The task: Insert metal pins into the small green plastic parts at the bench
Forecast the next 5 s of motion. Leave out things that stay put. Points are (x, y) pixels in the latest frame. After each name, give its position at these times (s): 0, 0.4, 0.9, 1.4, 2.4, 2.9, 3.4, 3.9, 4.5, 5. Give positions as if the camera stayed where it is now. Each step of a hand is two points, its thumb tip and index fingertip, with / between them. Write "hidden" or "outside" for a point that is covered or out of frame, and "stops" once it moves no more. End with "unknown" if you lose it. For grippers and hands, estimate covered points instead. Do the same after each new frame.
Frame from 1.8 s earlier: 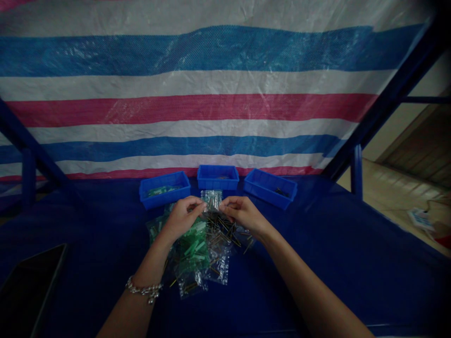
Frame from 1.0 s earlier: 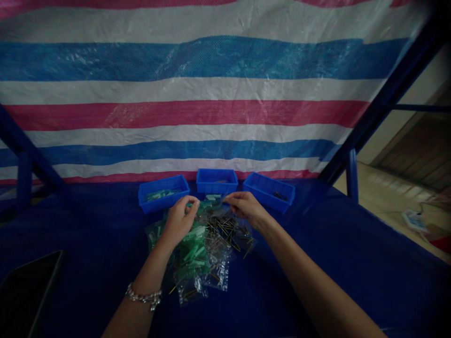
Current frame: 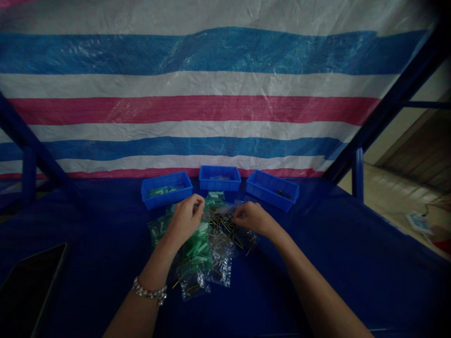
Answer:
left hand: (204, 205)/(206, 205) (205, 206)/(208, 208) (215, 219)/(219, 215) (217, 215)/(218, 216) (214, 212)/(215, 212) stops

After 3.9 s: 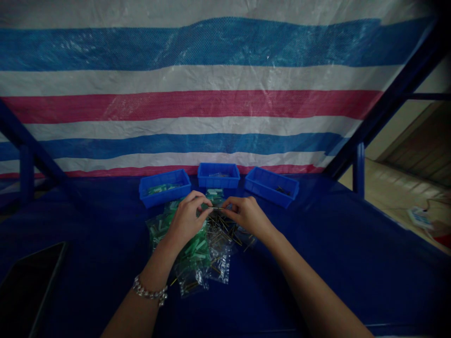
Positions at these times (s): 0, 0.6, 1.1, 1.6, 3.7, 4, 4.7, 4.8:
thin metal pin: (216, 208) (219, 208) (218, 207) (221, 200) hidden hidden hidden hidden
left hand: (211, 209)/(213, 209) (213, 209)/(214, 209) (212, 208)/(213, 209) (211, 207)/(211, 201) (199, 199)/(199, 196) (201, 201)/(202, 197) (201, 202)/(204, 200) (201, 203)/(205, 201)
right hand: (223, 212)/(222, 211) (224, 210)/(223, 208) (223, 211)/(222, 208) (230, 202)/(230, 202) unknown

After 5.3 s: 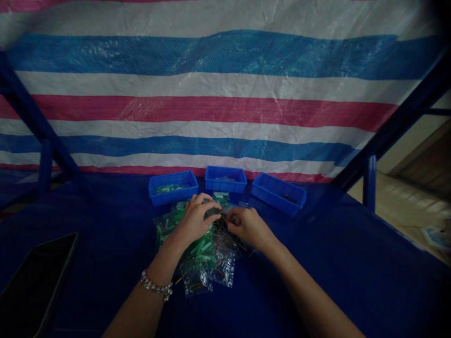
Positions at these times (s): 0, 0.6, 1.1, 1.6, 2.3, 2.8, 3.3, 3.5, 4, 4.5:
left hand: (220, 216)/(223, 211) (216, 208)/(217, 208) (216, 206)/(216, 206) unknown
right hand: (230, 223)/(227, 224) (227, 219)/(223, 213) (227, 214)/(225, 211) stops

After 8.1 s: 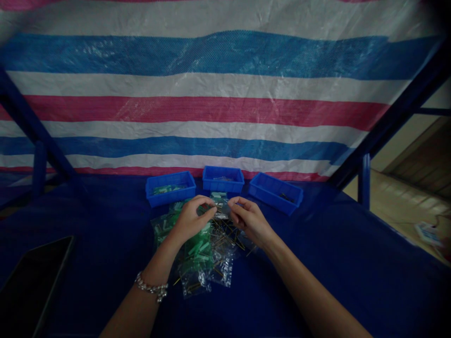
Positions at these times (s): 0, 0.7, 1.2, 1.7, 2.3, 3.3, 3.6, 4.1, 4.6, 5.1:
small clear bag with metal pins: (221, 208) (219, 208) (219, 206) (219, 205) (220, 208) (217, 213) (218, 215) (222, 215) (223, 208) (223, 179)
left hand: (215, 209)/(216, 207) (211, 207)/(212, 208) (210, 205)/(211, 205) (208, 203)/(213, 204) (211, 209)/(216, 209) (213, 208)/(215, 209) (213, 207)/(214, 207) (207, 206)/(211, 208) (205, 208)/(210, 209) (203, 207)/(209, 207)
right hand: (230, 202)/(229, 207) (227, 204)/(223, 208) (228, 202)/(225, 211) (228, 201)/(225, 220) (228, 204)/(222, 214) (222, 214)/(219, 215) (223, 213)/(220, 214) (229, 215)/(230, 222) (231, 201)/(229, 208) (233, 185)/(232, 186)

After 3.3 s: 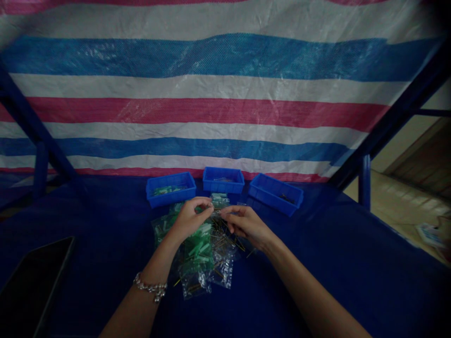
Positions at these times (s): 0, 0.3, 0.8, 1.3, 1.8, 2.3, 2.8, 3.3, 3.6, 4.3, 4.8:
small clear bag with metal pins: (218, 214) (218, 216) (222, 216) (223, 209) (224, 179) stops
small bag of green plastic parts: (219, 199) (219, 199) (219, 199) (219, 199) (219, 199) (219, 199) (219, 199) (210, 195) (218, 199) (214, 205) (211, 202)
left hand: (213, 208)/(215, 210) (213, 208)/(215, 208) (207, 207)/(211, 209) (206, 209)/(210, 210) (204, 208)/(209, 208) (202, 215)/(208, 207) (206, 211)/(206, 209) (196, 196)/(199, 199) (206, 198)/(207, 201) (218, 212)/(215, 203) (216, 207)/(211, 196)
right hand: (223, 215)/(219, 216) (224, 213)/(220, 215) (229, 216)/(230, 223) (231, 202)/(229, 209) (233, 186)/(232, 187) (229, 210)/(223, 212) (225, 213)/(220, 215) (223, 209)/(221, 209) (220, 209)/(220, 213) (219, 214)/(224, 223) (219, 212)/(220, 216)

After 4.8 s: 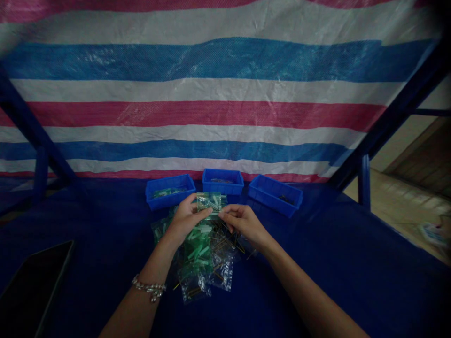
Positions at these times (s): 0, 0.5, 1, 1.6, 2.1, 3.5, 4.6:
left hand: (215, 209)/(210, 198) (209, 202)/(209, 201) (211, 206)/(208, 196) (214, 208)/(210, 202) (213, 207)/(210, 201) (208, 205)/(210, 200) (211, 202)/(210, 209)

